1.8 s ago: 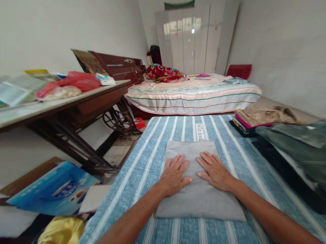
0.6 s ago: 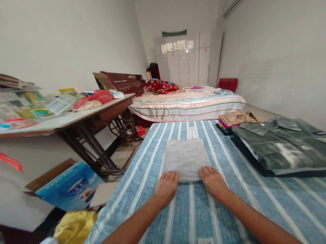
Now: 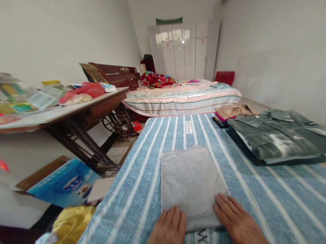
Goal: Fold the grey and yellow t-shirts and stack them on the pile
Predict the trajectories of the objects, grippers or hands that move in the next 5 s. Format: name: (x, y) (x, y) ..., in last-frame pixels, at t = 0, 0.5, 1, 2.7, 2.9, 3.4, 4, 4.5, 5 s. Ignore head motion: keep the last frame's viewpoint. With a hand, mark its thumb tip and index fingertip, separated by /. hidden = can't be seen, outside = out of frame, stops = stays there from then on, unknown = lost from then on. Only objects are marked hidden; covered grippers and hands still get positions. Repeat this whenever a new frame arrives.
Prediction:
grey t-shirt: (191, 184) (191, 187) (190, 185) (187, 168) (188, 163) (188, 163) (188, 163) (188, 161) (185, 162)
left hand: (179, 229)/(183, 217) (173, 232)/(181, 221) (214, 182)/(220, 178) (168, 188)/(169, 195) (169, 157)/(168, 160) (169, 154)/(167, 153) (165, 158)/(162, 153) (175, 168)/(175, 159) (180, 181)/(180, 166)
right hand: (229, 219)/(214, 209) (235, 224)/(217, 210) (234, 221)/(217, 209) unknown

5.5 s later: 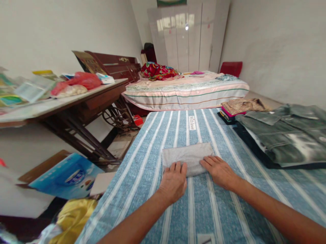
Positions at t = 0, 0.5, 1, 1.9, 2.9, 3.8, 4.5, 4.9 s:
grey t-shirt: (188, 159) (189, 177) (195, 198) (184, 187) (197, 189) (198, 179) stops
left hand: (183, 179)/(186, 165) (176, 176)/(181, 177) (176, 193)/(180, 187) (174, 196)/(180, 186) (222, 214)/(226, 217) (179, 161)/(174, 163) (180, 162)/(177, 160) (180, 162)/(178, 159)
right hand: (212, 168)/(201, 163) (219, 157)/(207, 161) (207, 168)/(200, 161) (191, 148)/(185, 143) (172, 176)/(164, 175) (226, 183)/(232, 190) (229, 178)/(232, 182) (226, 180)/(230, 182)

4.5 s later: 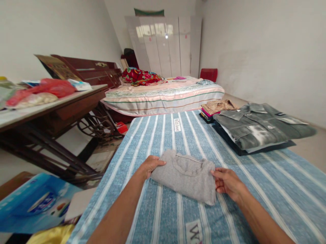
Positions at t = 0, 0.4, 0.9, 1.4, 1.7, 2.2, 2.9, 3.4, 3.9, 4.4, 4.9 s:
grey t-shirt: (184, 176) (185, 176) (185, 177) (180, 172) (178, 177) (179, 176) (181, 176) (184, 172) (183, 174) (183, 179) (181, 180)
left hand: (167, 163)/(164, 163) (166, 164)/(165, 161) (167, 164)/(165, 161) (160, 168)/(157, 165) (153, 176)/(148, 173) (185, 171)/(188, 169) (195, 157)/(204, 158) unknown
right hand: (210, 171)/(213, 173) (208, 173)/(211, 174) (207, 170)/(210, 166) (204, 158)/(204, 150) (199, 159)/(199, 152) (204, 168)/(208, 173) (204, 173)/(207, 178) (206, 170)/(208, 176) (204, 168)/(209, 176) (204, 170)/(211, 177) (204, 172)/(212, 179)

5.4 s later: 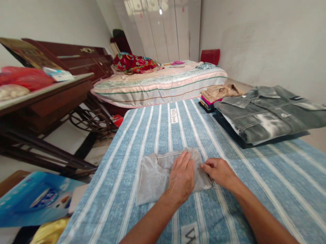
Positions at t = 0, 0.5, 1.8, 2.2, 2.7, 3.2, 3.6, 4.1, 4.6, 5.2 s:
grey t-shirt: (168, 176) (171, 176) (170, 177) (171, 177) (171, 178) (174, 179) (174, 178) (174, 179) (171, 180) (172, 180)
left hand: (191, 168)/(195, 162) (200, 176)/(197, 163) (201, 175)/(200, 163) (202, 177)/(200, 164) (198, 174)/(196, 163) (158, 178)/(154, 166) (160, 179)/(153, 167) (153, 179)/(151, 168) (140, 179)/(141, 173) (142, 181)/(142, 186)
right hand: (201, 165)/(206, 173) (194, 156)/(199, 159) (202, 181)/(213, 184) (203, 183)/(214, 187) (202, 168)/(208, 173) (182, 186)/(185, 164) unknown

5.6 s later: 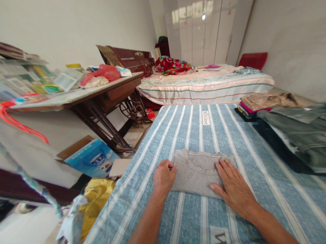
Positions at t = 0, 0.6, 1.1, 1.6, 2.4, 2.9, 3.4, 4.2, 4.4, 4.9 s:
grey t-shirt: (200, 174) (200, 173) (200, 173) (201, 173) (203, 173) (204, 174) (204, 173) (209, 177) stops
left hand: (174, 168)/(173, 170) (174, 168)/(171, 163) (173, 169)/(170, 163) (172, 169)/(172, 164) (172, 167)/(171, 163) (178, 151)/(176, 150) (178, 151)/(178, 154) (180, 155)/(181, 154) (180, 156)/(180, 153) (179, 155)/(179, 151)

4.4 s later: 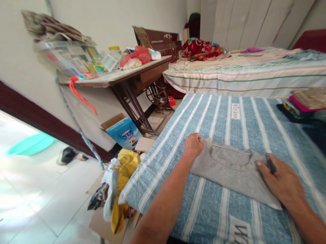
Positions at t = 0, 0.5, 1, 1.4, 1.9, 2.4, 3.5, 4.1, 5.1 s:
grey t-shirt: (231, 170) (231, 169) (229, 167) (228, 166) (228, 166) (227, 166) (227, 165) (226, 164) (226, 163)
left hand: (202, 142)/(202, 140) (201, 142)/(201, 138) (199, 142)/(197, 139) (197, 142)/(197, 138) (195, 142)/(196, 140) (195, 141)/(196, 141) (200, 146)/(198, 145) (195, 149)/(191, 140) (195, 153)/(192, 152)

